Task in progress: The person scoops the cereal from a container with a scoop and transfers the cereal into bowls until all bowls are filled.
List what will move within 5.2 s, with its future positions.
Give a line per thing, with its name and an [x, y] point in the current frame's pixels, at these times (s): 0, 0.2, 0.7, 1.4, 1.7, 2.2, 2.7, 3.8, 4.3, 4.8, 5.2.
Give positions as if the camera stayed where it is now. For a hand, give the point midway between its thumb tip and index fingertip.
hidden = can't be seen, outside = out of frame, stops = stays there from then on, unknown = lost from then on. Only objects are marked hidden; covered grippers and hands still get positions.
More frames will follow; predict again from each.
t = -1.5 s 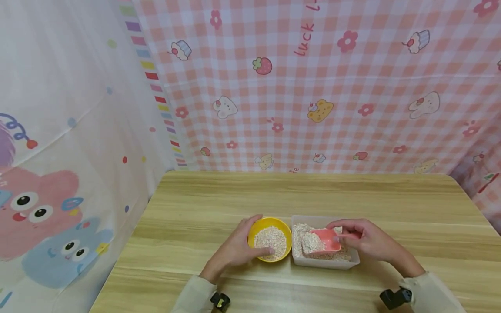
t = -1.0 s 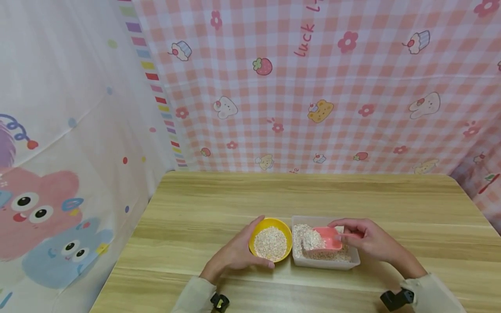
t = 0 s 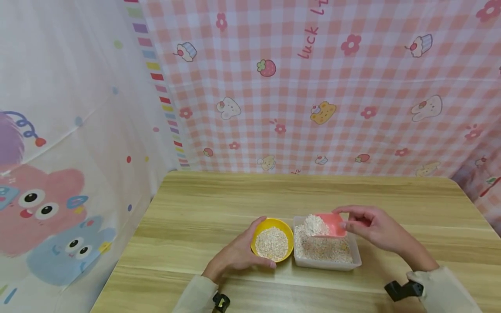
pink plastic scoop: [330, 225] [324, 223] [308, 223] [292, 224] [289, 226] [287, 232] [288, 232] [291, 233] [293, 232] stops
right hand: [332, 216] [328, 214] [312, 213] [296, 216] [292, 217] [288, 221] [289, 222] stops

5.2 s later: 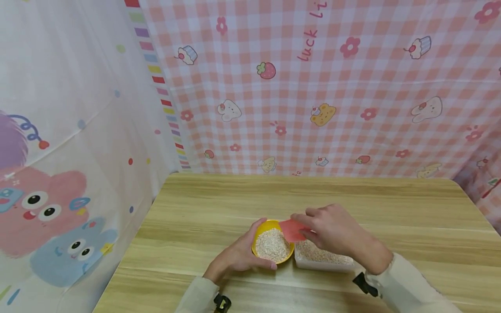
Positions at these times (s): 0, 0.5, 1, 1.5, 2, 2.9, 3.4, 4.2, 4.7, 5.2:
pink plastic scoop: [294, 230] [299, 229] [315, 229] [331, 236] [333, 241] [334, 240] [333, 248] [323, 245] [319, 242] [317, 242]
right hand: [293, 224] [299, 222] [317, 222] [332, 229] [332, 234] [331, 234] [331, 241] [322, 237] [320, 234] [318, 233]

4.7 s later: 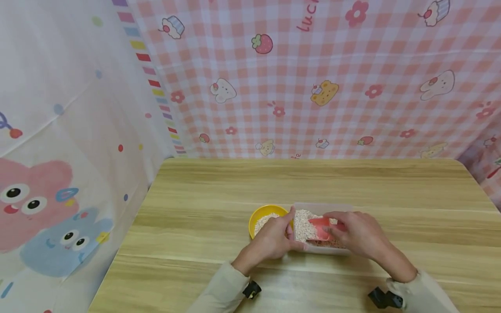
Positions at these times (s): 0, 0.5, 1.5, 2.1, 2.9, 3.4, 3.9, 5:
pink plastic scoop: [319, 229] [317, 229] [322, 228] [322, 227] [323, 225] [323, 224] [323, 223] [318, 211]
left hand: [297, 222] [297, 222] [297, 222] [288, 220] [257, 211] [262, 221] [267, 221] [267, 222]
right hand: [319, 220] [317, 220] [324, 221] [325, 219] [327, 217] [328, 216] [328, 216] [324, 204]

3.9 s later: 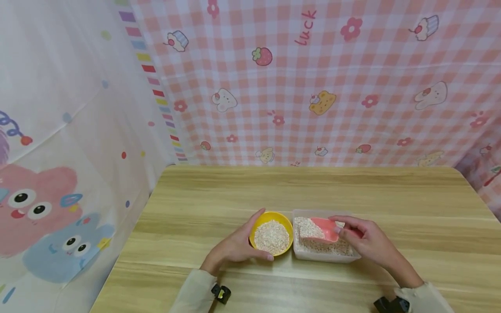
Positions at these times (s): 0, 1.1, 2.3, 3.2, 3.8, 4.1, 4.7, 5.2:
pink plastic scoop: [323, 230] [317, 217] [287, 218] [279, 223] [277, 222] [278, 220] [279, 216] [284, 217]
right hand: [327, 222] [323, 209] [291, 211] [280, 215] [277, 213] [277, 212] [279, 209] [284, 209]

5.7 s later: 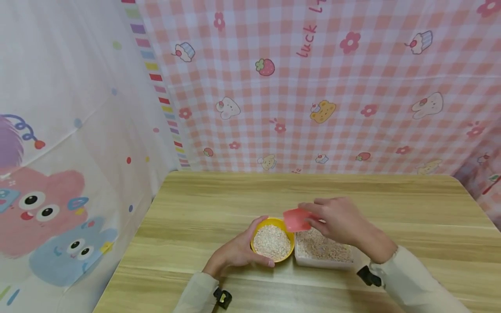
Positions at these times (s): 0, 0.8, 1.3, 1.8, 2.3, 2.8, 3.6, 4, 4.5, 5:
pink plastic scoop: [297, 220] [333, 229] [338, 234] [337, 236] [333, 236] [328, 236] [324, 246] [320, 246] stops
left hand: [269, 234] [269, 233] [269, 233] [271, 227] [294, 234] stops
right hand: [298, 212] [334, 223] [334, 231] [332, 233] [329, 231] [324, 230] [320, 239] [317, 239] [322, 237] [323, 235]

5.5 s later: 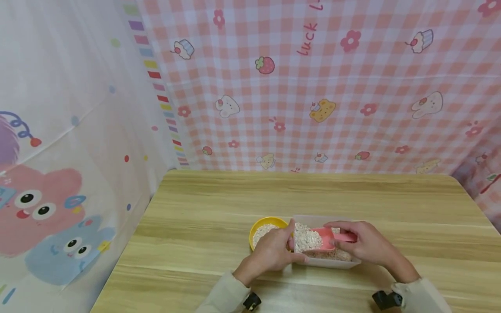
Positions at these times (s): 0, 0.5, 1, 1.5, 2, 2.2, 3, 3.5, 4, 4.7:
pink plastic scoop: [320, 239] [320, 238] [321, 237] [322, 234] [323, 231] [323, 226] [302, 219] [298, 220] [297, 222] [298, 227]
left hand: [297, 233] [287, 226] [265, 228] [268, 233] stops
right hand: [322, 231] [322, 231] [323, 230] [325, 227] [326, 225] [326, 221] [305, 213] [301, 214] [299, 216] [299, 220]

